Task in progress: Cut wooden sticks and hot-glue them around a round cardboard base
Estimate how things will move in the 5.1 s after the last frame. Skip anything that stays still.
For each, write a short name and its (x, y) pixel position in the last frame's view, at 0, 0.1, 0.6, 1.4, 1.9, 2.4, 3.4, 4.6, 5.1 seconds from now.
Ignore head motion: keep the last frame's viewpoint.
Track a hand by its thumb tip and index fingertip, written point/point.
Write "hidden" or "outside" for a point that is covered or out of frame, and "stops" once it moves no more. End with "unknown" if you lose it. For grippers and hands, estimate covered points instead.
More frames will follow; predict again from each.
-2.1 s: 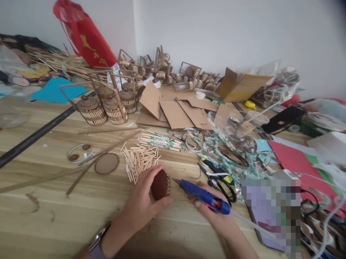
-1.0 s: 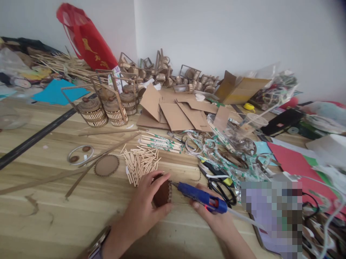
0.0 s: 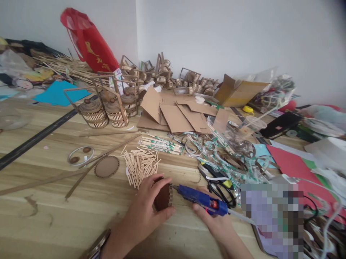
round notched cardboard base: (163, 196) (163, 196) (162, 196) (163, 197) (163, 197) (162, 197) (163, 198) (166, 201) (166, 206)
blue hot glue gun: (204, 201) (204, 201) (203, 201) (205, 201) (205, 202) (205, 202) (206, 201) (205, 196) (210, 194)
left hand: (170, 205)/(171, 181) (170, 205)/(172, 181) (169, 204)/(170, 181) (168, 205)/(171, 183) (167, 205)/(171, 184) (168, 205)/(171, 184) (172, 207)/(171, 183) (176, 213)/(172, 187) (174, 219)/(174, 197)
right hand: (191, 202)/(196, 211) (191, 203)/(195, 211) (189, 204)/(192, 208) (192, 203)/(197, 211) (192, 203)/(197, 211) (191, 202)/(195, 210) (193, 202)/(198, 209) (198, 197)/(201, 212) (207, 196)/(203, 212)

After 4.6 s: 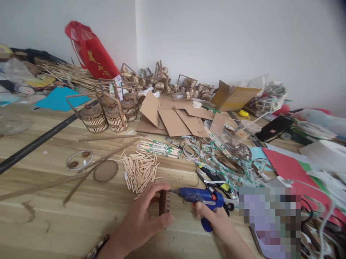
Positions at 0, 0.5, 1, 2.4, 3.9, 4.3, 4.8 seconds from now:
round notched cardboard base: (163, 204) (164, 209) (166, 216) (156, 235) (158, 206) (159, 208) (158, 190)
blue hot glue gun: (203, 199) (207, 196) (210, 193) (205, 190) (198, 188) stops
left hand: (173, 216)/(170, 190) (171, 223)/(172, 200) (166, 234)/(176, 201) (157, 258)/(165, 219) (152, 217)/(166, 192) (153, 219)/(168, 195) (156, 199)/(166, 180)
right hand: (195, 200)/(199, 215) (204, 198)/(201, 215) (206, 194)/(202, 208) (201, 189)/(200, 203) (194, 187)/(192, 195) (193, 188)/(190, 196) (192, 189)/(189, 196)

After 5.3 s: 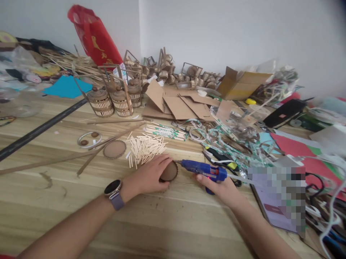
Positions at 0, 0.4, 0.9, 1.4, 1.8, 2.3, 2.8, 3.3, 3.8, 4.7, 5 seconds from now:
round notched cardboard base: (169, 171) (167, 167) (166, 165) (166, 165) (166, 165) (166, 165) (166, 165) (166, 166) (166, 164) (171, 182) (171, 182)
blue hot glue gun: (206, 170) (202, 181) (202, 183) (201, 183) (200, 182) (200, 182) (200, 182) (201, 182) (200, 177) (199, 165) (199, 161)
left hand: (166, 182)/(174, 160) (164, 176)/(172, 156) (166, 172)/(169, 153) (167, 172)/(169, 154) (167, 172)/(169, 155) (167, 172)/(170, 155) (167, 172)/(170, 155) (167, 173)/(170, 156) (165, 173)/(167, 151) (169, 196)/(175, 176) (169, 196)/(174, 178)
right hand: (193, 175)/(194, 173) (192, 184)/(202, 190) (192, 184)/(203, 193) (192, 183)/(202, 192) (192, 183)/(201, 191) (191, 183)/(200, 191) (191, 183)/(198, 190) (191, 183)/(197, 190) (191, 179)/(193, 180) (179, 157)/(177, 159) (165, 151)/(162, 151)

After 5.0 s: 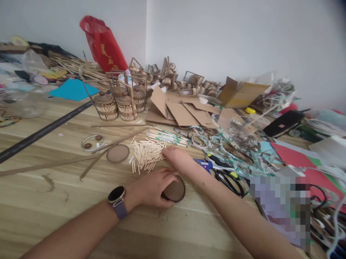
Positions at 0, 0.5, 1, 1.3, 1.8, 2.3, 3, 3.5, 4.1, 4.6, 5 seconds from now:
round notched cardboard base: (174, 189) (173, 187) (172, 183) (173, 184) (173, 184) (174, 185) (176, 186) (176, 184) (172, 181) (170, 176) (170, 176)
blue hot glue gun: (204, 165) (204, 165) (204, 165) (204, 165) (204, 165) (204, 165) (204, 165) (202, 168) (216, 178) (205, 188) (200, 192)
short wooden stick: hidden (169, 150) (184, 192) (178, 196) (176, 196) (175, 196) (176, 196) (173, 196) (172, 190) (170, 184) (170, 184)
left hand: (171, 204)/(177, 185) (171, 202)/(177, 182) (171, 199)/(178, 176) (171, 200)/(179, 176) (171, 199)/(179, 176) (173, 197)/(181, 180) (174, 196)/(181, 180) (173, 196)/(180, 177) (169, 190)/(178, 173) (165, 185)/(176, 170) (166, 186)/(174, 170)
right hand: (168, 156)/(165, 157) (174, 157)/(170, 156) (184, 194)/(181, 197) (180, 196)/(176, 201) (179, 194)/(175, 199) (179, 194)/(176, 199) (179, 195)/(175, 196) (204, 175)/(208, 179) (205, 184)/(206, 184) (198, 192)/(200, 195) (195, 198)/(199, 202)

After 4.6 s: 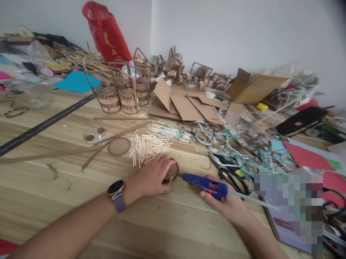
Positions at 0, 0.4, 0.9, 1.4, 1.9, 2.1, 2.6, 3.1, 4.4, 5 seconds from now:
blue hot glue gun: (207, 186) (201, 192) (200, 192) (200, 192) (199, 192) (199, 192) (199, 193) (199, 192) (205, 184) (210, 167)
right hand: (199, 190)/(202, 193) (196, 195)/(200, 199) (195, 195)/(199, 199) (194, 195)/(199, 200) (193, 196)/(199, 200) (193, 195)/(200, 200) (193, 195)/(199, 200) (193, 197)/(199, 200) (196, 187)/(196, 186) (208, 172)/(210, 177)

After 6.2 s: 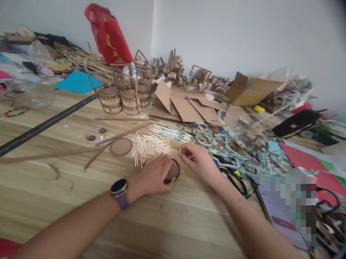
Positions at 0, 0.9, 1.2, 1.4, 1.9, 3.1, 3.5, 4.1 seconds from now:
blue hot glue gun: (215, 163) (215, 163) (215, 163) (215, 163) (215, 163) (217, 172) (205, 179) (201, 185)
short wooden stick: (179, 152) (176, 179) (175, 179) (175, 179) (175, 181) (172, 178) stops
left hand: (168, 181)/(177, 167) (169, 182)/(177, 167) (169, 182)/(177, 167) (169, 182)/(177, 168) (170, 182)/(177, 169) (168, 179)/(178, 161) stops
right hand: (181, 153)/(177, 153) (179, 180)/(176, 182) (179, 180)/(176, 183) (179, 179)/(175, 182) (178, 180)/(173, 180) (204, 178)/(207, 181) (200, 185)/(199, 186) (197, 190)/(197, 194)

